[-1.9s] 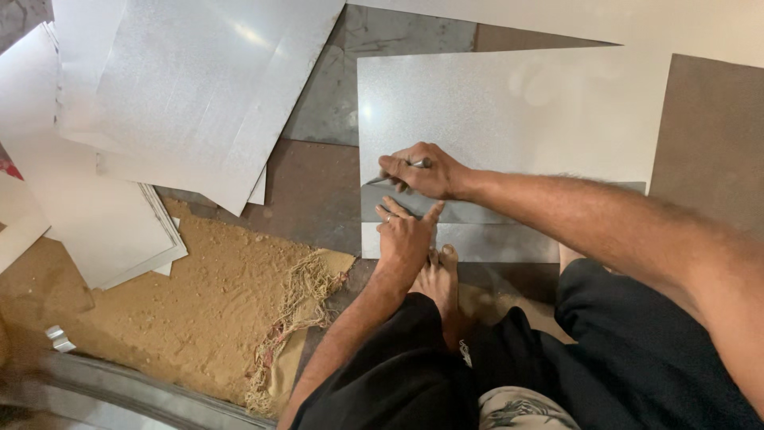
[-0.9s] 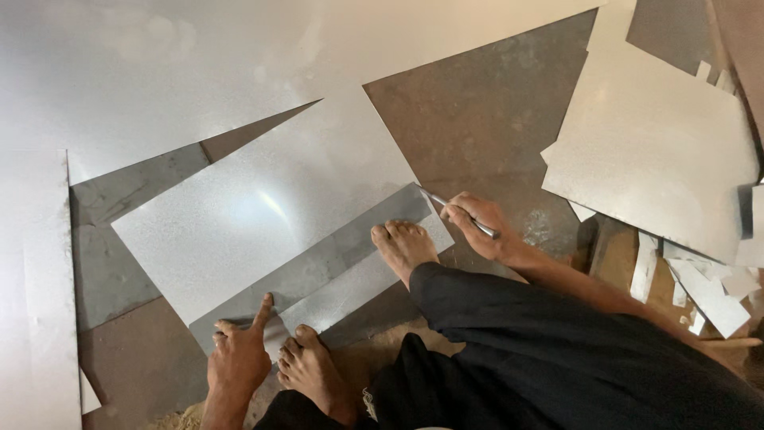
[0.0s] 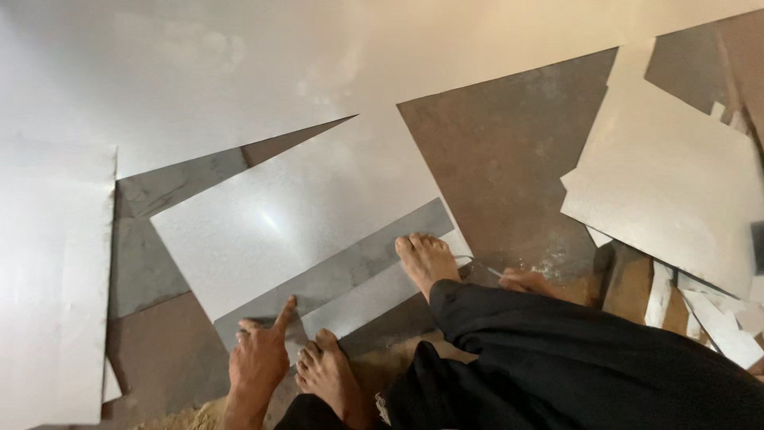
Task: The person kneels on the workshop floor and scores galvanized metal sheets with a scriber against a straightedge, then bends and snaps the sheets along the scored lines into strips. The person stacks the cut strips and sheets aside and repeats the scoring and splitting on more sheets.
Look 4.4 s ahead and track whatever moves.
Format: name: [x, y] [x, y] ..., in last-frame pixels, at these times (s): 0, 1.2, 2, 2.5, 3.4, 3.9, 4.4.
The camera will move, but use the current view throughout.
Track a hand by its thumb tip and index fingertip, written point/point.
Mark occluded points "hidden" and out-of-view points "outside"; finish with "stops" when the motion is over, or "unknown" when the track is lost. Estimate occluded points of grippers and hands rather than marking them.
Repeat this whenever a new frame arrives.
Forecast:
steel scriber: [501, 276] [453, 175] [451, 178] [449, 176] [438, 171] [430, 168] [283, 195]
dark metal straightedge strip: [340, 270] [325, 224] [330, 230] [327, 232] [307, 245] [354, 222] [341, 229]
left hand: [273, 338]/[289, 292] [196, 307]/[187, 301] [203, 313]/[195, 310] [204, 317]/[199, 313] unknown
right hand: [406, 245]/[407, 240] [422, 173]/[432, 165] [422, 177]/[433, 168] [423, 181]/[435, 168] [420, 174]/[432, 160] [416, 175]/[446, 179] [267, 197]/[272, 208]

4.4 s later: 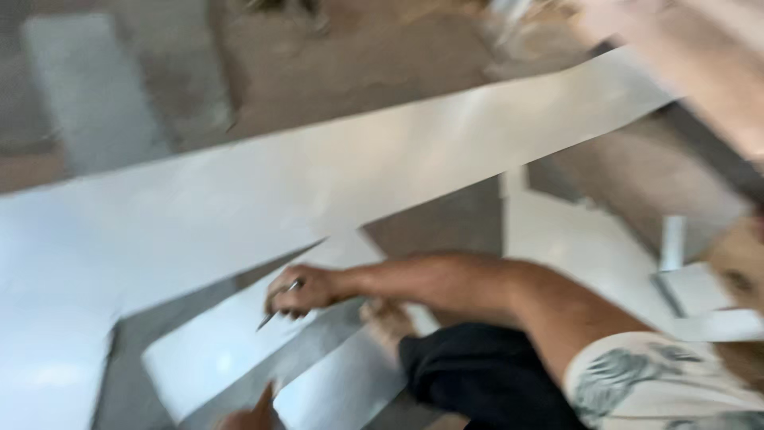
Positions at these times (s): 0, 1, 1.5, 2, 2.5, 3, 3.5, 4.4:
steel scriber: [282, 302] [424, 258] [426, 275] [460, 346] [466, 283] [347, 392] [394, 277] [401, 259]
dark metal straightedge strip: [327, 340] [307, 361] [305, 360] [306, 352] [295, 359] [46, 392] [266, 321] [305, 321]
right hand: [270, 303]/[271, 316] [416, 256]/[411, 266] [425, 273]/[420, 281] [361, 328]/[375, 328] [454, 290]/[455, 297] [302, 397]/[303, 405] [365, 280]/[372, 278] [379, 270]/[389, 257]

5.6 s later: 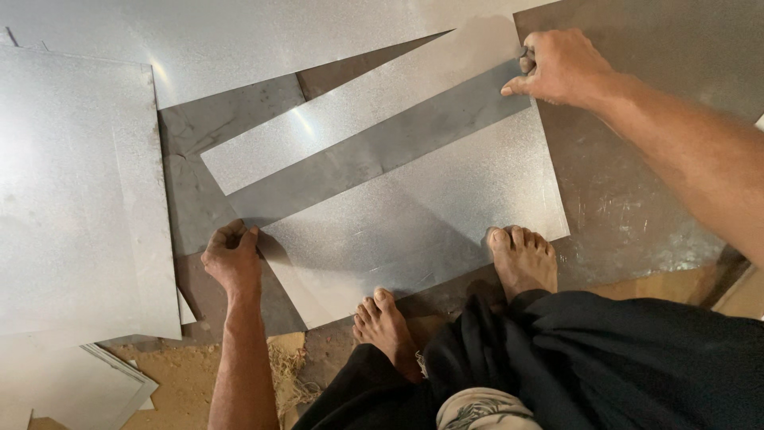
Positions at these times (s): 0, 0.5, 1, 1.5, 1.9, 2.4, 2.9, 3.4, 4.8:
steel scriber: [529, 64] [525, 69] [332, 69] [210, 171] [449, 109] [449, 88] [626, 35] [604, 191] outside
dark metal straightedge strip: [384, 146] [381, 146] [382, 142] [392, 129] [375, 145] [372, 149] [373, 150] [363, 155] hidden
left hand: [251, 229]/[241, 224] [246, 226]/[237, 202] [299, 234]/[318, 167] [303, 226]/[314, 175] [298, 228]/[314, 166] [483, 135]/[478, 115] [479, 153]/[496, 109] [480, 137]/[488, 101] unknown
right hand: [504, 96]/[530, 75] [501, 94]/[528, 78] [311, 94]/[356, 116] [165, 167]/[230, 193] [429, 102]/[444, 129] [422, 67]/[454, 108] [604, 7]/[604, 62] [599, 172]/[595, 196] [677, 194]/[676, 172]

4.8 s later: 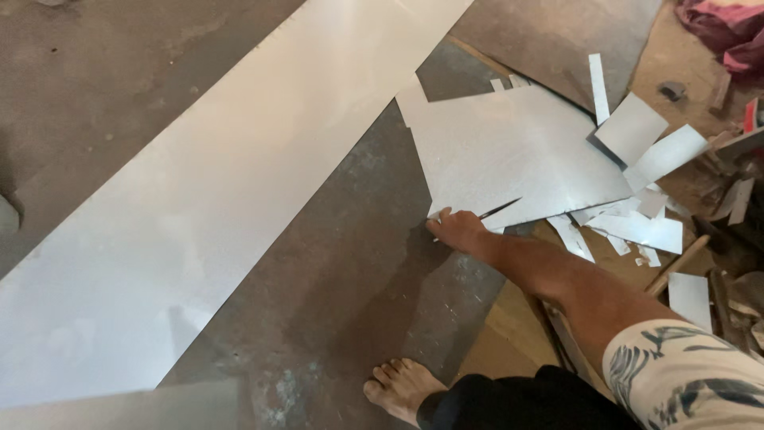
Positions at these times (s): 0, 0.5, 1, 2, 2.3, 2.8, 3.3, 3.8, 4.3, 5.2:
steel scriber: [480, 216] [420, 142] outside [295, 268] [306, 294] [345, 306] [386, 330] [290, 259] [342, 302] [383, 297]
dark metal straightedge strip: hidden hidden hidden [289, 419] outside outside outside outside outside outside
rectangular galvanized sheet: [516, 155] [472, 156] [241, 371] [203, 397] [197, 398] [220, 389] [265, 416] outside stops
right hand: [426, 267]/[414, 257] [379, 371]/[372, 367] outside [288, 292]/[293, 267] [278, 305]/[286, 301] [311, 309]/[296, 293] [419, 347]/[355, 327] [269, 274]/[274, 261] [342, 312]/[337, 305] [376, 311]/[374, 287]

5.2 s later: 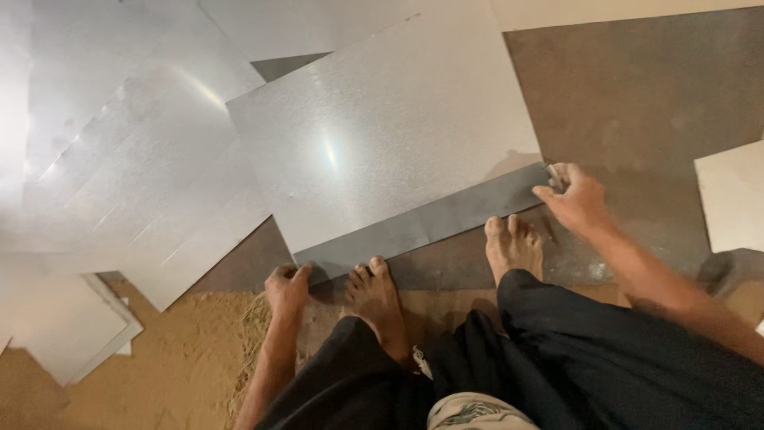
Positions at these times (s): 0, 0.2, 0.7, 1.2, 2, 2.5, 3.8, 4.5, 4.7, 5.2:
steel scriber: [559, 183] [575, 197] [596, 213] [587, 199] [421, 181] [333, 231] [617, 300] [563, 160] stops
dark metal straightedge strip: [424, 225] [428, 221] [421, 224] [417, 219] [423, 236] [422, 248] [417, 240] [419, 188] [422, 191] [427, 197]
left hand: [308, 263]/[296, 267] [298, 258]/[290, 258] [306, 276]/[295, 248] [302, 270]/[294, 249] [332, 283]/[344, 247] [351, 291]/[353, 247] [324, 281]/[307, 241] [286, 234]/[265, 223] [284, 240]/[278, 235] [286, 246]/[282, 242]
right hand: [540, 186]/[559, 168] [542, 184]/[549, 183] [547, 222]/[547, 188] [546, 213]/[542, 169] [417, 176]/[416, 190] [313, 242]/[322, 247] [500, 236]/[497, 228] [529, 154]/[538, 149] [531, 155]/[539, 150] [534, 154]/[552, 143]

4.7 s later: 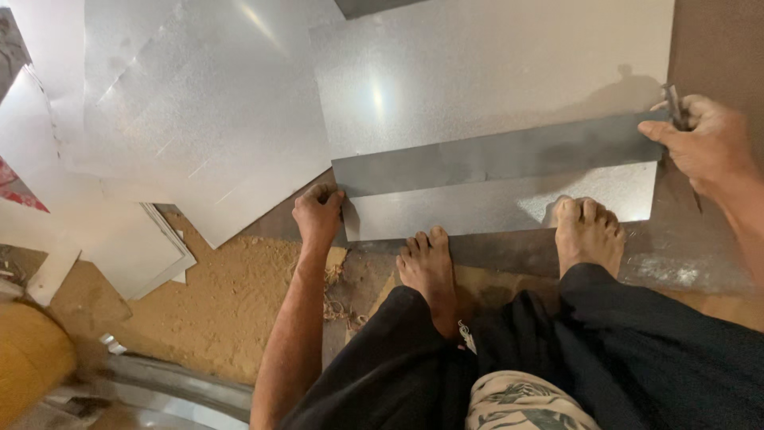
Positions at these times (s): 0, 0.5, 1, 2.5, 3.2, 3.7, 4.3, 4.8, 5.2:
steel scriber: [683, 137] [677, 132] [667, 130] [647, 130] [632, 135] [376, 103] [639, 134] [700, 223] [704, 158]
dark metal straightedge strip: [499, 156] [500, 163] [488, 166] [466, 171] [475, 162] [480, 164] [475, 166] [462, 172] [483, 170]
left hand: [339, 192]/[332, 185] [340, 197]/[335, 193] [344, 201]/[334, 195] [334, 206]/[325, 201] [374, 208]/[412, 168] [393, 199]/[415, 164] [382, 206]/[412, 171] [368, 209]/[401, 175] [371, 209]/[358, 164]
right hand: [643, 129]/[654, 124] [641, 126]/[669, 116] [635, 145]/[666, 120] [625, 151]/[650, 125] [628, 154]/[629, 134] [357, 111]/[362, 115] [624, 136]/[604, 141] [641, 194]/[633, 204] [692, 164]/[679, 131]

